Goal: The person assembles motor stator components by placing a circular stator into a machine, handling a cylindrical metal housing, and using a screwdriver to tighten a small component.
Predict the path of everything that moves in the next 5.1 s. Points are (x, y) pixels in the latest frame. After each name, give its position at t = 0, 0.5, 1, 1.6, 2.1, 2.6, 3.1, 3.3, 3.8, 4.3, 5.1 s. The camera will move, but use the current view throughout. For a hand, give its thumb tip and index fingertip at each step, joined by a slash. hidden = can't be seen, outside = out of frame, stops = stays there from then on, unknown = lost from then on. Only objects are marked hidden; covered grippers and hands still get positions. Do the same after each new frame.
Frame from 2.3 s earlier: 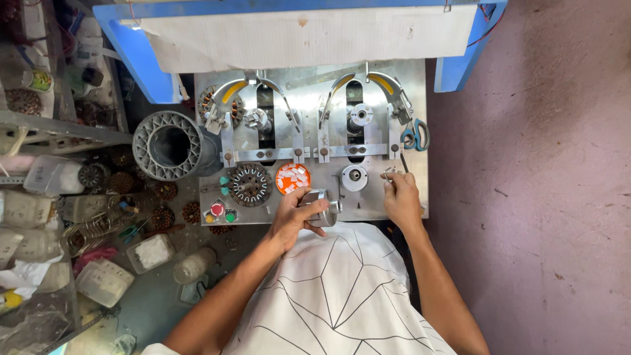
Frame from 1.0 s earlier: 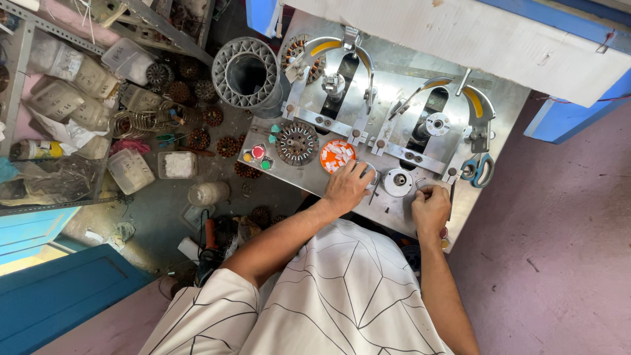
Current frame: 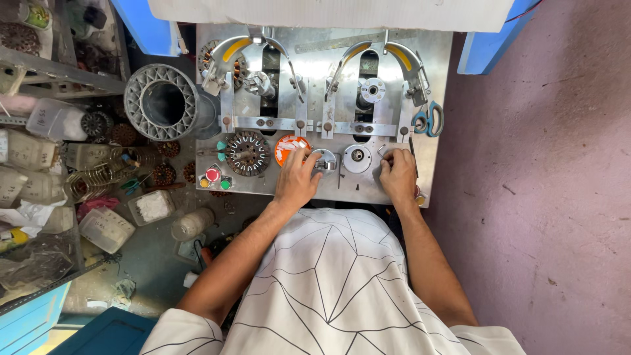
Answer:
round slotted metal die: (324, 161) (332, 159) (364, 167) (359, 156) (359, 156) (359, 156) (359, 156) (357, 158) (363, 156) stops
left hand: (320, 176)/(319, 156) (329, 170)/(332, 158) (360, 169)/(363, 164) (332, 164)/(330, 156) (344, 178)/(343, 176) (348, 154)/(348, 151) (347, 155)/(343, 139) (347, 159)/(351, 135) (368, 174)/(368, 137) (366, 174)/(365, 137) (361, 178)/(370, 140)
right hand: (382, 161)/(386, 159) (375, 160)/(379, 152) (369, 169)/(368, 160) (372, 181)/(378, 174) (369, 178)/(371, 173) (371, 160)/(373, 158) (371, 160)/(379, 155) (371, 157)/(378, 152) (387, 163)/(393, 161) (387, 156)/(385, 149) (375, 158)/(373, 150)

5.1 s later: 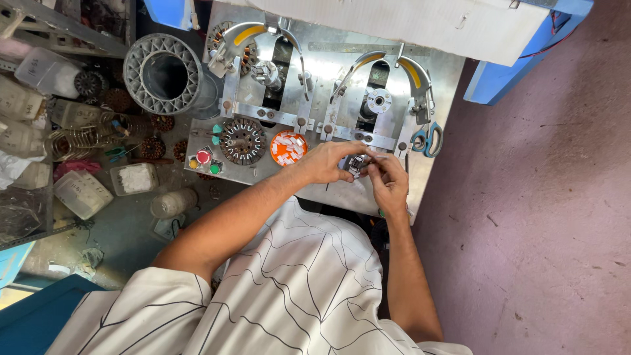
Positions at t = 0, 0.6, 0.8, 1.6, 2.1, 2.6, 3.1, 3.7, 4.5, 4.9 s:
small hex key: (371, 162) (361, 166) (363, 168) (372, 173) (369, 169) (377, 172) (385, 176) (383, 174) (378, 177) (377, 178)
left hand: (351, 184)/(367, 149) (352, 183)/(365, 148) (353, 183)/(366, 146) (352, 184)/(366, 149) (350, 185)/(362, 148) (351, 187)/(364, 151) (372, 183)/(346, 177) (363, 192)/(368, 161) stops
right hand: (369, 167)/(368, 159) (363, 172)/(363, 162) (365, 175)/(367, 169) (366, 177)/(371, 163) (364, 172)/(367, 165) (365, 171)/(364, 166) (392, 175)/(395, 167) (381, 178)/(385, 173) (373, 179)/(377, 173) (378, 179)/(379, 175)

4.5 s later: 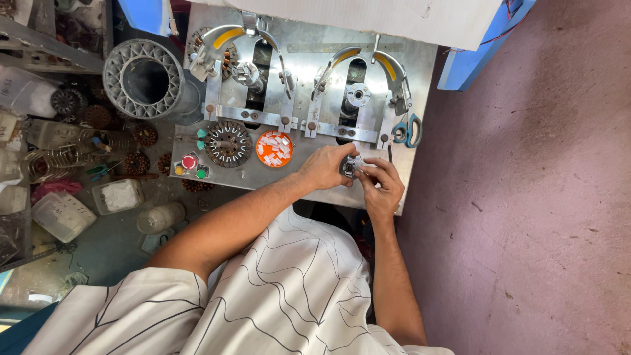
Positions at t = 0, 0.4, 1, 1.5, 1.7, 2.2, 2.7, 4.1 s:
left hand: (351, 186)/(353, 155) (352, 186)/(354, 153) (352, 188)/(353, 153) (355, 190)/(355, 154) (354, 191)/(355, 155) (349, 192)/(354, 157) (344, 191)/(356, 161) (350, 177)/(355, 141)
right hand: (358, 171)/(362, 165) (363, 172)/(364, 167) (358, 172)/(364, 167) (357, 175)/(357, 167) (355, 176)/(356, 168) (371, 178)/(369, 172) (371, 182)/(357, 173) (360, 161)/(360, 157)

